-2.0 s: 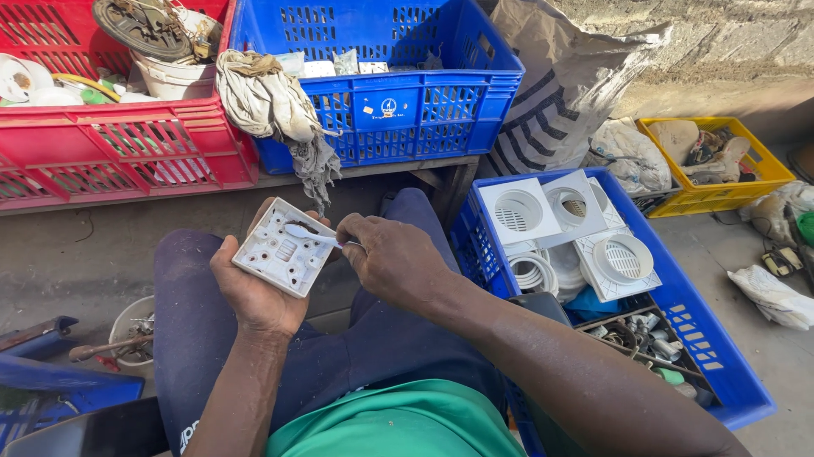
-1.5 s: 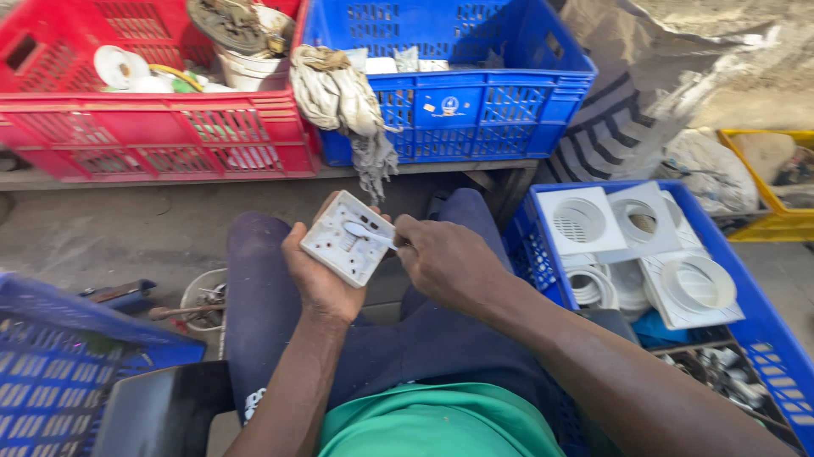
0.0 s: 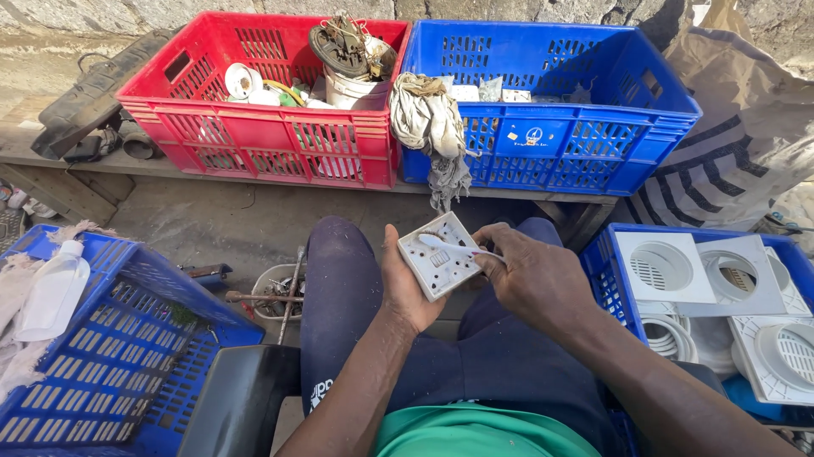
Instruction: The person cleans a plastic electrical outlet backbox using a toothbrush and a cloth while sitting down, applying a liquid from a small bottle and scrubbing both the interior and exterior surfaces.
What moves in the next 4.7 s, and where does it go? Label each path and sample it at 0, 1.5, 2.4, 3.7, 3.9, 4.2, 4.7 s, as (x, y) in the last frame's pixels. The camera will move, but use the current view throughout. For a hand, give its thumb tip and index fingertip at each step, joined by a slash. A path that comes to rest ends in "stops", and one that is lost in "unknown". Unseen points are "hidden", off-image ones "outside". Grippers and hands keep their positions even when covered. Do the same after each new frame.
white plastic outlet backbox: (441, 256) (473, 277) (463, 271) (460, 269) (460, 269) (451, 259) (452, 265)
pale toothbrush: (459, 249) (478, 244) (472, 247) (498, 237) (488, 238) (481, 264) (485, 246)
left hand: (390, 222)/(447, 218) (432, 225)/(483, 242) (425, 224)/(481, 232) (425, 221)/(475, 228) (425, 221)/(472, 225) (410, 223)/(454, 218) (413, 219)/(448, 214)
right hand: (480, 253)/(478, 245) (492, 234)/(496, 235) (498, 236)/(492, 227) (521, 224)/(519, 223) (517, 223)/(516, 216) (506, 258)/(501, 255) (509, 245)/(510, 241)

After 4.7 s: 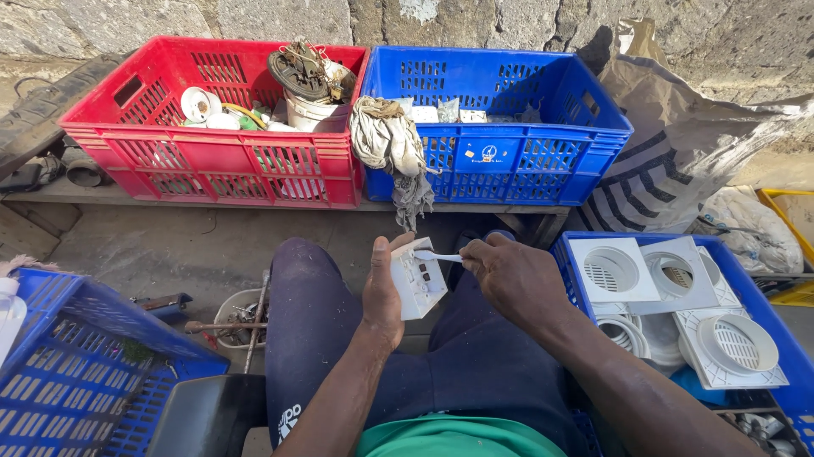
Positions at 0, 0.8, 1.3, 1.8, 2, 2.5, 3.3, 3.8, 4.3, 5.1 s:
white plastic outlet backbox: (417, 278) (410, 272) (401, 267) (404, 263) (405, 271) (391, 258) (395, 270) (394, 269) (382, 258) (402, 270)
pale toothbrush: (448, 258) (456, 279) (445, 275) (445, 267) (453, 276) (428, 294) (441, 291) (431, 305) (424, 282) (433, 261)
left hand: (376, 236)/(411, 229) (386, 240)/(407, 217) (372, 238)/(393, 210) (370, 249)/(401, 214) (370, 253)/(404, 214) (356, 249)/(380, 207) (363, 255)/(391, 213) (355, 251)/(384, 209) (336, 244)/(371, 212) (364, 241)/(391, 215)
right hand: (470, 256)/(471, 252) (482, 272)/(487, 281) (468, 272)/(480, 276) (464, 275)/(463, 275) (469, 281)/(470, 276) (451, 292)/(449, 297) (471, 283)/(468, 287) (454, 299)/(452, 303) (449, 290)/(444, 296) (451, 272)/(442, 271)

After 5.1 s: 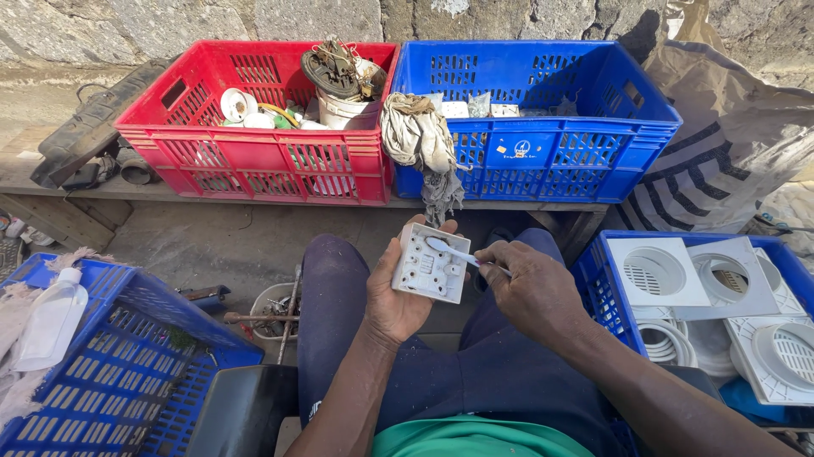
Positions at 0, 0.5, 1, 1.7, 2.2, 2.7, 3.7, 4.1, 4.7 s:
white plastic outlet backbox: (431, 263) (429, 246) (435, 269) (439, 264) (430, 276) (421, 273) (423, 259) (424, 260) (421, 268)
pale toothbrush: (463, 255) (441, 257) (450, 259) (451, 269) (448, 275) (430, 286) (442, 251) (447, 247) (434, 262)
left hand: (394, 233)/(421, 208) (393, 229)/(415, 209) (403, 239)/(420, 215) (381, 236)/(428, 225) (391, 247)/(418, 224) (383, 245)/(407, 223) stops
right hand: (482, 266)/(472, 265) (469, 276)/(461, 278) (478, 258)/(470, 259) (467, 289)/(465, 285) (455, 294)/(450, 291) (456, 286)/(458, 283) (451, 286)/(449, 281) (461, 278)/(461, 273) (465, 278)/(464, 288)

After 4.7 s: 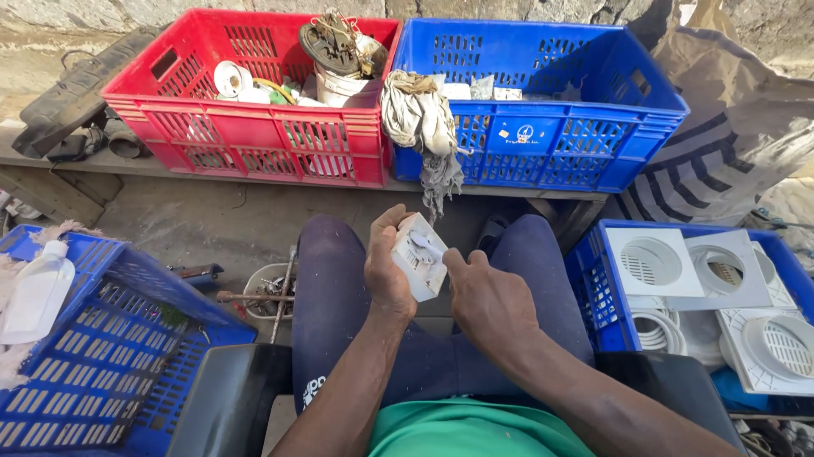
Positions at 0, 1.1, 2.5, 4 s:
white plastic outlet backbox: (418, 256) (438, 271) (428, 252) (427, 249)
pale toothbrush: (432, 251) (464, 248) (456, 283) (459, 265)
left hand: (396, 229)/(408, 209) (414, 228)/(429, 215) (413, 233)/(417, 199) (399, 227)/(413, 198)
right hand: (463, 269)/(462, 279) (497, 247)/(497, 257) (478, 290)/(475, 292) (481, 277)/(479, 277)

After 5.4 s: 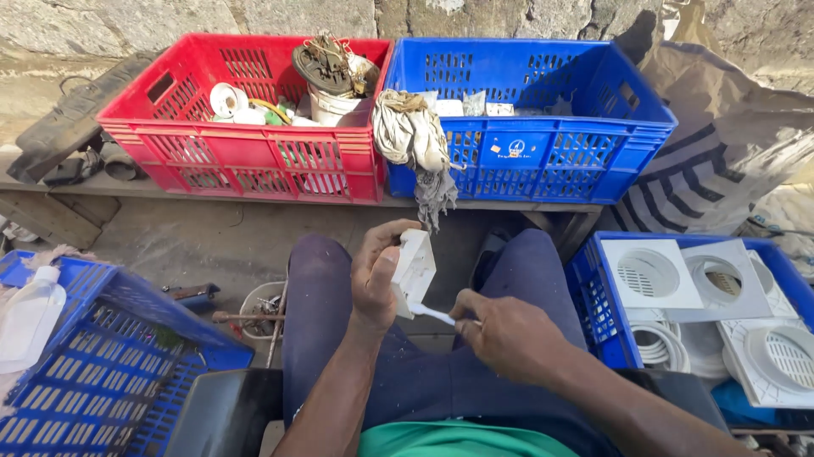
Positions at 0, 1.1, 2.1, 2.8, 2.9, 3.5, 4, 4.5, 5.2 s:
white plastic outlet backbox: (412, 272) (417, 247) (420, 252) (415, 236) (404, 256) (412, 255) (415, 236) (407, 242) (404, 237)
pale toothbrush: (439, 315) (453, 234) (443, 281) (441, 260) (433, 282) (427, 297) (437, 266) (444, 260) (429, 275)
left hand: (398, 237)/(415, 211) (394, 230)/(427, 205) (389, 252)/(417, 206) (384, 243)/(414, 200) (361, 240)/(411, 199) (376, 237)/(412, 199) (369, 237)/(426, 208) (362, 234)/(416, 203) (359, 233)/(404, 195)
right hand: (469, 297)/(466, 294) (479, 238)/(469, 229) (464, 284)/(458, 309) (456, 274)/(455, 300) (451, 273)/(449, 300) (442, 279)/(450, 308) (451, 271)/(459, 295) (462, 255)/(466, 281) (450, 267)/(459, 292)

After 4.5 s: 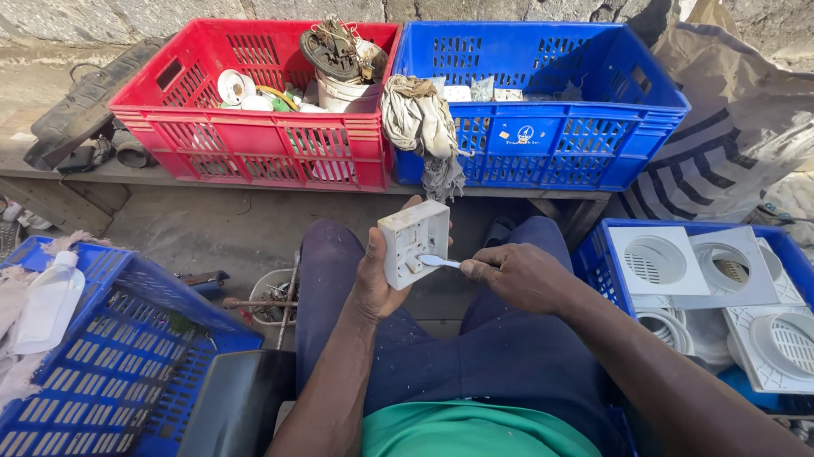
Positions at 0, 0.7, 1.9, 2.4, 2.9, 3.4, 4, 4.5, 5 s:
white plastic outlet backbox: (413, 244) (410, 239) (415, 255) (408, 263) (404, 248) (402, 245) (417, 242) (395, 237) (416, 255)
pale toothbrush: (449, 263) (435, 277) (452, 263) (439, 285) (423, 294) (415, 294) (420, 280) (421, 281) (430, 262)
left hand: (370, 236)/(423, 206) (367, 235)/(410, 198) (377, 237)/(415, 207) (369, 240)/(407, 208) (362, 233)/(399, 203) (374, 236)/(396, 199) (385, 238)/(405, 202) (360, 231)/(387, 202) (370, 224)/(423, 213)
right hand: (467, 258)/(471, 283) (455, 270)/(464, 295) (463, 268)/(476, 280) (460, 273)/(471, 295) (439, 294)/(456, 310) (432, 299)/(428, 326) (429, 289)/(426, 319) (436, 290)/(439, 311) (459, 265)/(461, 261)

